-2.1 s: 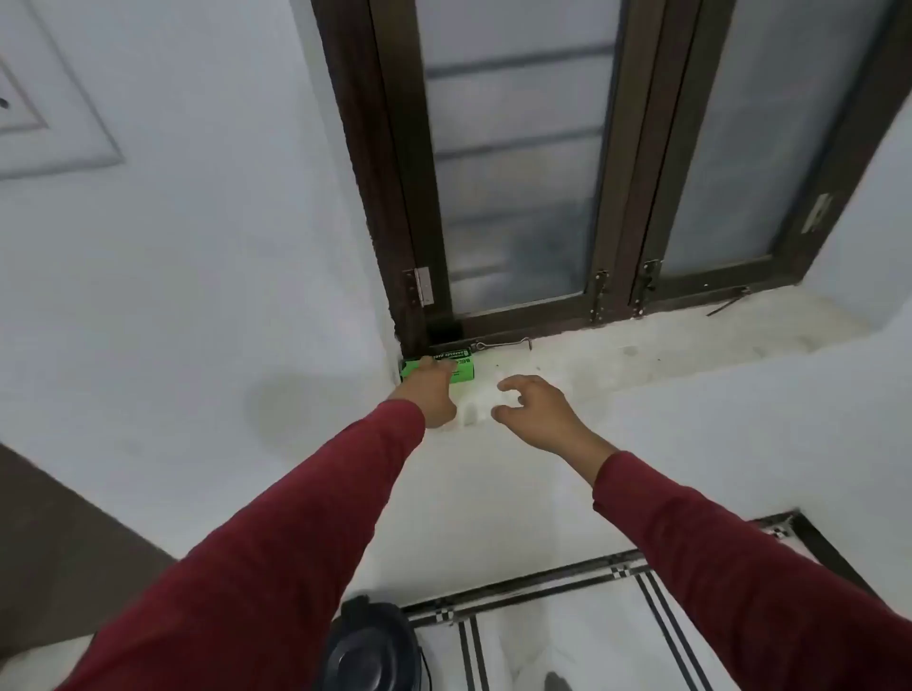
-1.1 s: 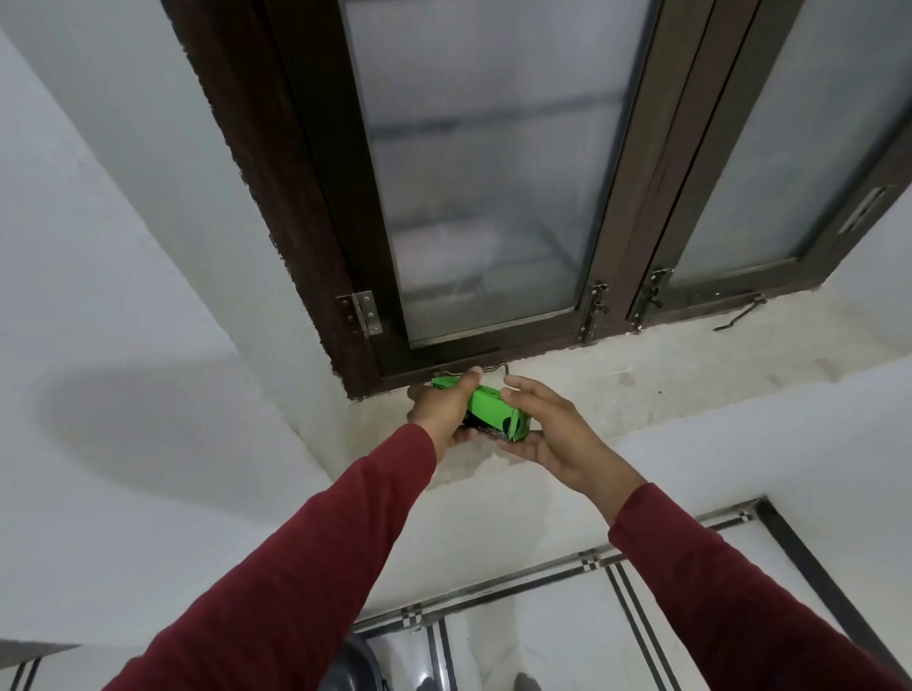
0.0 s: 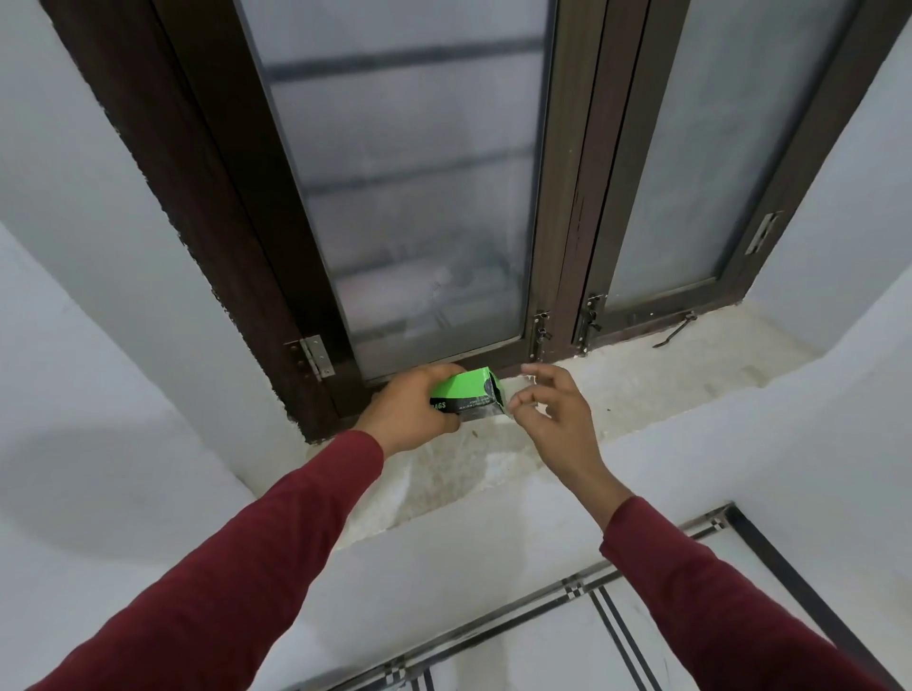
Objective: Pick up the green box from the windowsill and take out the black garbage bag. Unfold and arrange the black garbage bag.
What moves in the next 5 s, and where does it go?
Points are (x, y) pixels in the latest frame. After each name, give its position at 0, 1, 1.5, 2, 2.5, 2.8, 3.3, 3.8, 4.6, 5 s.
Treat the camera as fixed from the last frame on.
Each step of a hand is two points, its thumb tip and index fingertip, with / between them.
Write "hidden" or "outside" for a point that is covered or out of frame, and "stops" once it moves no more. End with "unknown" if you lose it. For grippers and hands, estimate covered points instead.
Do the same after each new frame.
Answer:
green and black cardboard box: (459, 395) (492, 371) (424, 408) (357, 433) stops
roll of black garbage bags: hidden (516, 402) (540, 399) (463, 422) (434, 447) (432, 442) (431, 444) (431, 450) stops
black garbage bag: hidden hidden hidden hidden (480, 429) (481, 435) (487, 433) (493, 444) (495, 454) (495, 453)
left hand: (460, 424)/(470, 372) (462, 362)/(485, 349) (420, 426)/(421, 390) (470, 403)/(471, 410) (447, 422)/(456, 415) (447, 432)/(462, 419) (447, 432)/(463, 419) (440, 423)/(460, 415) (442, 434)/(457, 427) (443, 438)/(457, 431)
right hand: (510, 408)/(508, 412) (516, 381)/(494, 379) (537, 400)/(534, 401) (475, 421)/(473, 420) (511, 423)/(489, 415) (485, 419)/(499, 406) (538, 438)/(496, 405) (491, 420)/(515, 445) (476, 422)/(502, 420) (524, 436)/(514, 418)

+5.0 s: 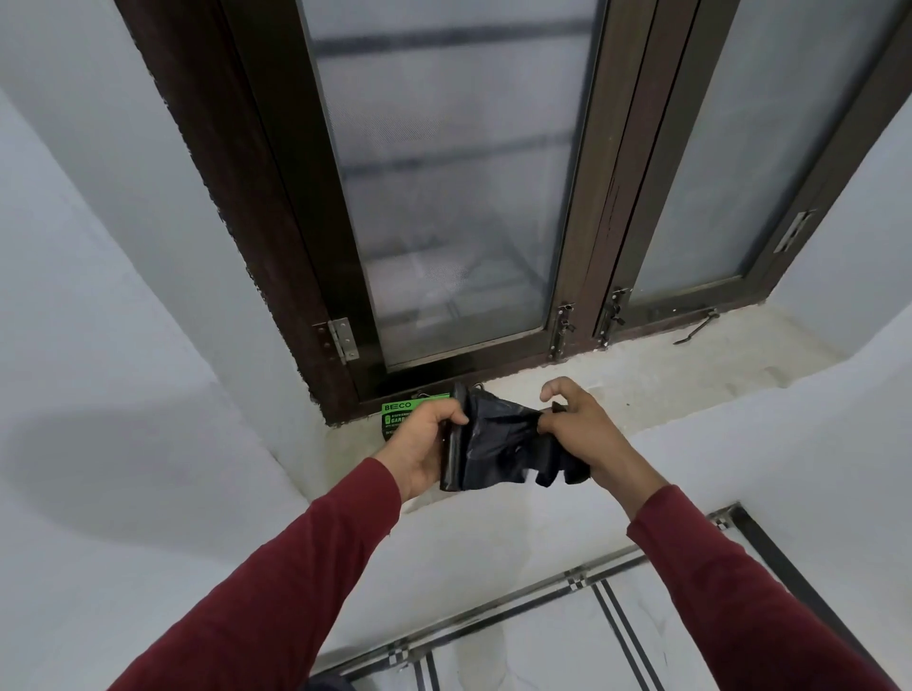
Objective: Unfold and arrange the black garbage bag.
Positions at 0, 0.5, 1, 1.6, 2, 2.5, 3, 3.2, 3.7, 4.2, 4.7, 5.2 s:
roll of black garbage bags: (453, 439) (460, 437) (451, 441) (451, 441) (457, 443) (458, 449) (452, 448) (463, 453) (466, 449) (448, 408) (461, 416) (480, 392)
black garbage bag: (520, 443) (527, 441) (519, 434) (520, 440) (527, 451) (530, 456) (532, 460) (530, 458) (541, 464) (549, 425) (532, 388) (591, 391)
left hand: (469, 425)/(483, 420) (459, 412)/(485, 406) (466, 417)/(481, 412) (461, 418)/(478, 415) (483, 423)/(486, 416) (492, 425)/(488, 416) (488, 425)/(485, 415) (497, 434)/(495, 423) (494, 438)/(504, 423) (480, 376)/(482, 369) (469, 383)/(470, 385) (473, 373)/(466, 361)
right hand: (549, 427)/(540, 409) (518, 424)/(522, 417) (525, 404)/(539, 413) (532, 427)/(530, 409) (513, 419)/(518, 418) (499, 438)/(520, 427) (499, 437)/(501, 428) (510, 429)/(508, 427) (526, 430)/(532, 437) (556, 397)/(552, 409) (560, 383)/(546, 359) (523, 353)/(483, 381)

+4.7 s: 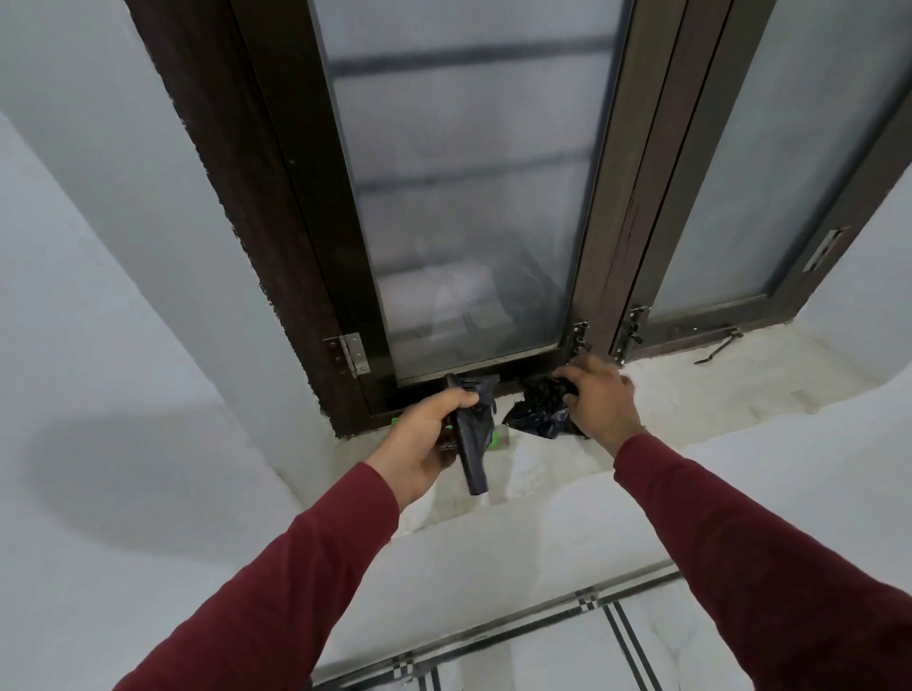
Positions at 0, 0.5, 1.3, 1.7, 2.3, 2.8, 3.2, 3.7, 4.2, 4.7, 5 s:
green and black cardboard box: (446, 437) (446, 437) (446, 437) (446, 437) (459, 439) (459, 426) (440, 436) (427, 439) (424, 438) (430, 442) (433, 440)
roll of black garbage bags: (469, 436) (489, 412) (501, 393) (502, 404) (534, 414) (524, 400) (479, 394) hidden hidden hidden hidden
black garbage bag: (543, 409) (603, 420) stops
left hand: (477, 403)/(478, 405) (482, 393)/(475, 380) (475, 378)/(473, 379) (480, 386)/(482, 376) (473, 431)/(481, 408) (463, 433)/(475, 390) (442, 439)/(447, 384) (443, 434)/(423, 373) (447, 426)/(426, 406) (443, 435)/(419, 403) (455, 438)/(422, 399)
right hand: (572, 402)/(558, 376) (534, 373)/(492, 399) (536, 408)/(535, 391) (536, 399)/(537, 404) (530, 402)/(535, 402) (540, 403)/(531, 392) (488, 396)/(472, 381) (481, 380)/(484, 361) (436, 383)/(440, 367) (421, 406)/(429, 390) (430, 413)/(432, 394)

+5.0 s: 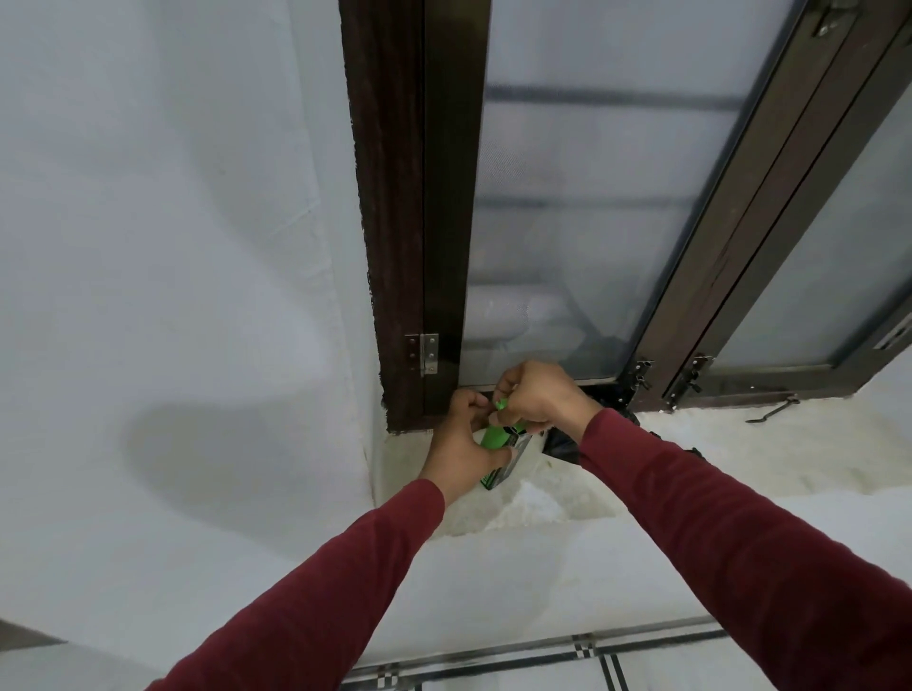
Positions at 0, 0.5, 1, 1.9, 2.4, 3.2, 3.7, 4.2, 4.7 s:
green and black cardboard box: (503, 449) (507, 439) (478, 441) (439, 451) stops
black garbage bag: (601, 420) (601, 420) (601, 420) (670, 458) (665, 453) (632, 680) outside hidden hidden
left hand: (514, 451)/(487, 408) (516, 449)/(509, 414) (467, 400)/(444, 398) (486, 436)/(489, 435) (615, 448)/(596, 403) (627, 495)/(622, 499) outside outside outside
right hand: (493, 422)/(497, 405) (515, 416)/(512, 408) (484, 471)/(495, 441) (573, 442)/(562, 421) (638, 421)/(628, 421) (605, 602)/(597, 567) outside outside unknown

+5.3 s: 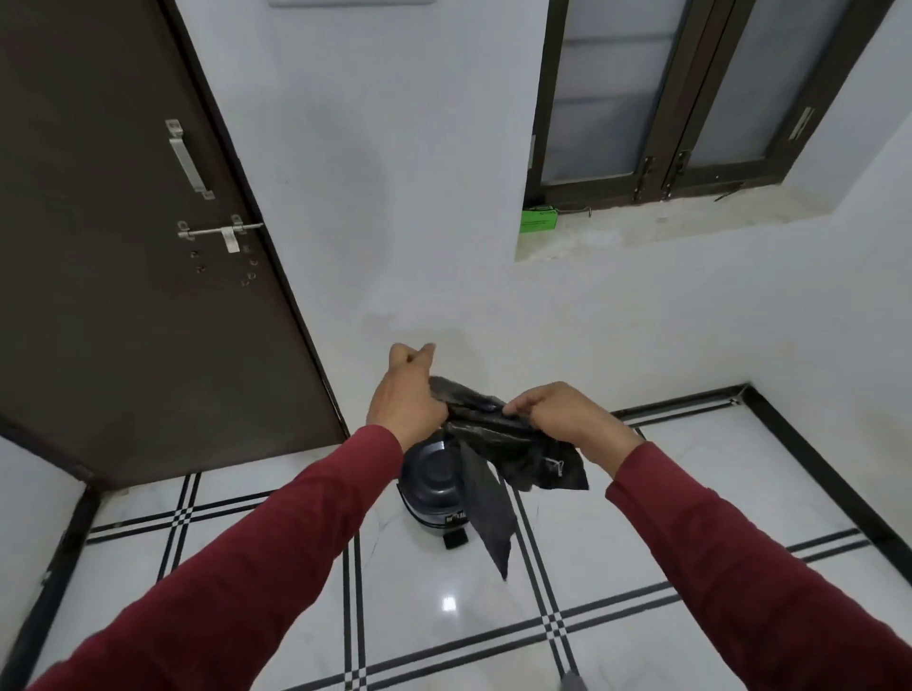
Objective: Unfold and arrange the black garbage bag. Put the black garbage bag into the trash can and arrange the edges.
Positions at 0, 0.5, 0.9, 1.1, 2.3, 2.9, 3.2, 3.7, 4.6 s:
black garbage bag: (496, 446) (480, 435) (472, 423) (487, 433) (493, 389) (485, 442) (491, 487) (472, 400) (453, 440)
left hand: (434, 403)/(431, 345) (431, 390)/(438, 377) (433, 402)/(441, 380) (472, 367)/(465, 386) (387, 397)/(399, 335) (403, 431)/(392, 364) (391, 517)/(398, 494) (407, 484)/(401, 445) (381, 421)/(372, 407)
right hand: (539, 422)/(504, 419) (511, 400)/(513, 411) (544, 407)/(533, 385) (554, 418)/(546, 393) (588, 389)/(596, 338) (555, 396)/(567, 357) (599, 515)/(581, 501) (574, 463)/(564, 444) (496, 406)/(500, 384)

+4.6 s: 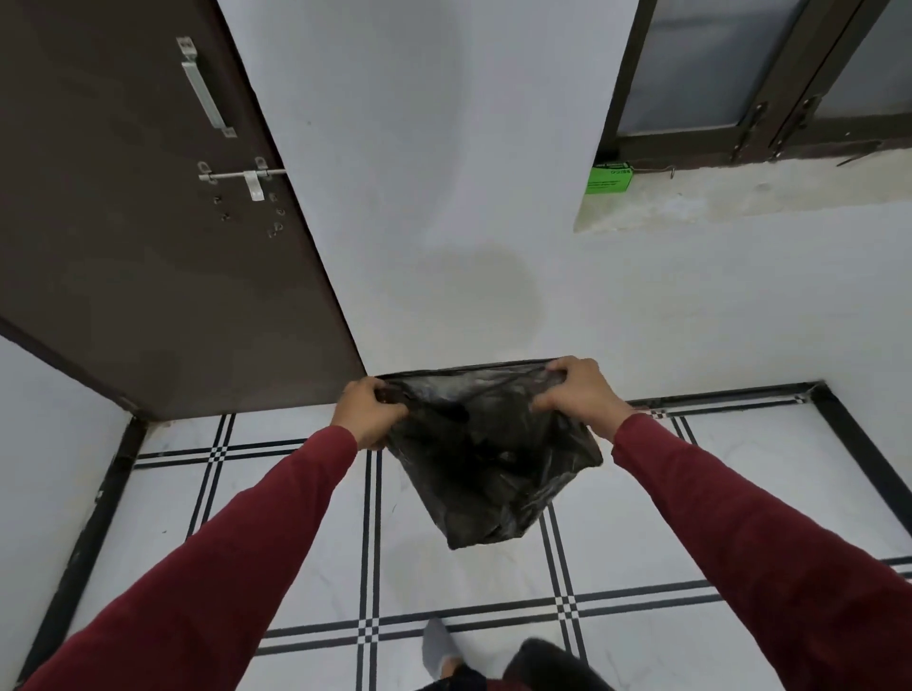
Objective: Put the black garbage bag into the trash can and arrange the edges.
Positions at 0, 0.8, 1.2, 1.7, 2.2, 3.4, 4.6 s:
black garbage bag: (480, 445) (466, 434) (473, 426) (462, 476) (458, 419) (466, 428) (464, 446)
left hand: (402, 415)/(393, 396) (405, 419)/(417, 391) (398, 451)/(413, 419) (398, 492)/(400, 489) (420, 437)/(405, 402) (413, 448)/(432, 427) (425, 469)/(433, 463)
right hand: (534, 411)/(541, 384) (525, 401)/(528, 405) (535, 419)/(519, 416) (510, 463)/(513, 467) (515, 407)/(517, 382) (518, 427)/(520, 423) (513, 465)/(511, 451)

